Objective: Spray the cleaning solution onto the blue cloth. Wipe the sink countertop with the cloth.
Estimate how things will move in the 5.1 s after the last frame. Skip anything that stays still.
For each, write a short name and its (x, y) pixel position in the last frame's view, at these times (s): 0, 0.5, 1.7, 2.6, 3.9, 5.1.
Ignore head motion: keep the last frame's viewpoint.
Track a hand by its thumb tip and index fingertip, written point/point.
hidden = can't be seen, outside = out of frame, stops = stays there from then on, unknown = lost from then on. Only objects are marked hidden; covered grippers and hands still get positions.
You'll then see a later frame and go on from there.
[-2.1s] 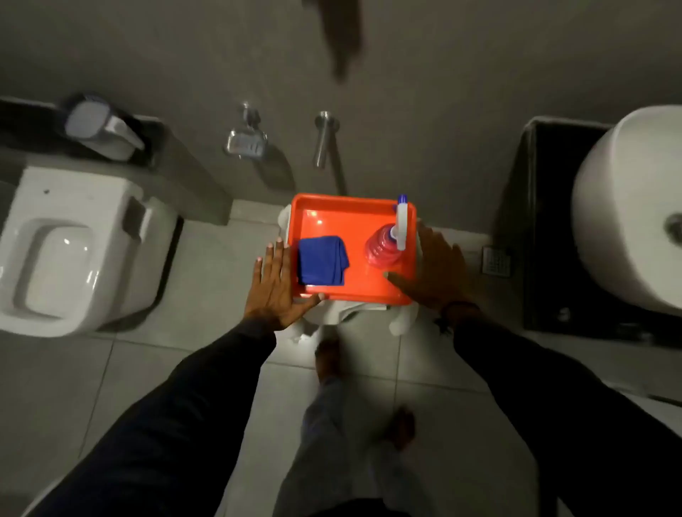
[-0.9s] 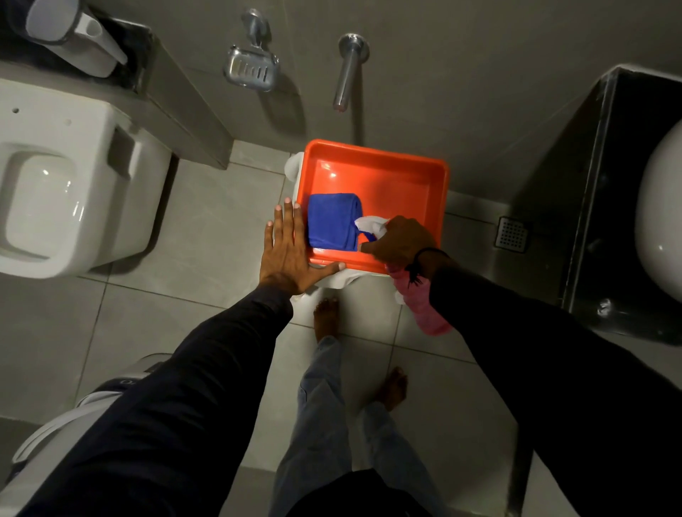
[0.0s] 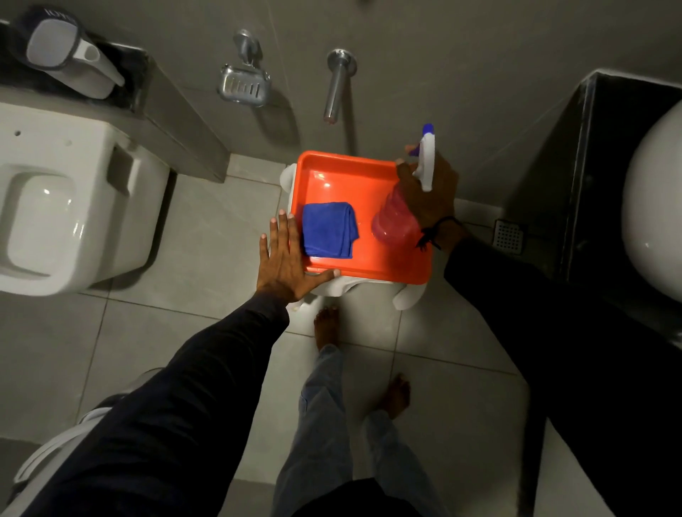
folded blue cloth: (328, 230) (328, 230) (372, 250) (607, 325) (598, 282) (601, 150)
left hand: (338, 272)/(291, 219) (316, 247)/(293, 224) (360, 258)/(367, 249) (597, 329)/(575, 319) (588, 307)/(609, 260) (583, 183)/(617, 138)
right hand: (403, 168)/(409, 161) (382, 226)/(428, 214) (381, 256)/(383, 251) (623, 338)/(635, 327) outside outside

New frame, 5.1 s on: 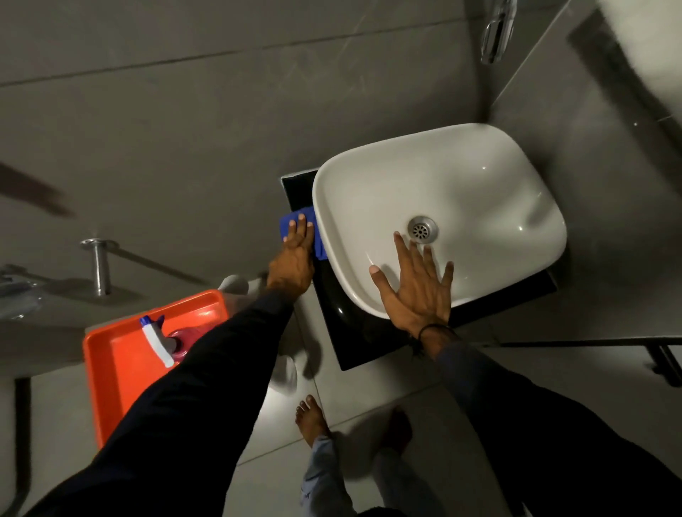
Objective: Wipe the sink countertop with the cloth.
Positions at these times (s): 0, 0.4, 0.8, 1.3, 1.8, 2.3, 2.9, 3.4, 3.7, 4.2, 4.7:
folded blue cloth: (304, 232) (340, 327) (357, 360) (353, 355) (354, 355) (447, 332) (550, 290) (451, 334) (387, 350) (388, 354) (477, 322)
left hand: (305, 259)/(306, 222) (340, 355)/(339, 314) (349, 387)/(357, 344) (339, 300)/(336, 260) (360, 297)/(360, 255) (357, 295)/(351, 255) (360, 296)/(344, 257) (366, 297)/(346, 256) (334, 311)/(312, 286) (353, 355)/(344, 356) (377, 360)/(356, 343)
right hand: (376, 268)/(401, 233) (377, 270)/(399, 236) (420, 286)/(424, 265) (341, 403)/(349, 356) (335, 393)/(349, 346) (440, 356)/(449, 315) (517, 310)/(542, 277) (423, 362)/(440, 318) (370, 393)/(369, 345) (393, 378)/(384, 339) (479, 341)/(475, 307)

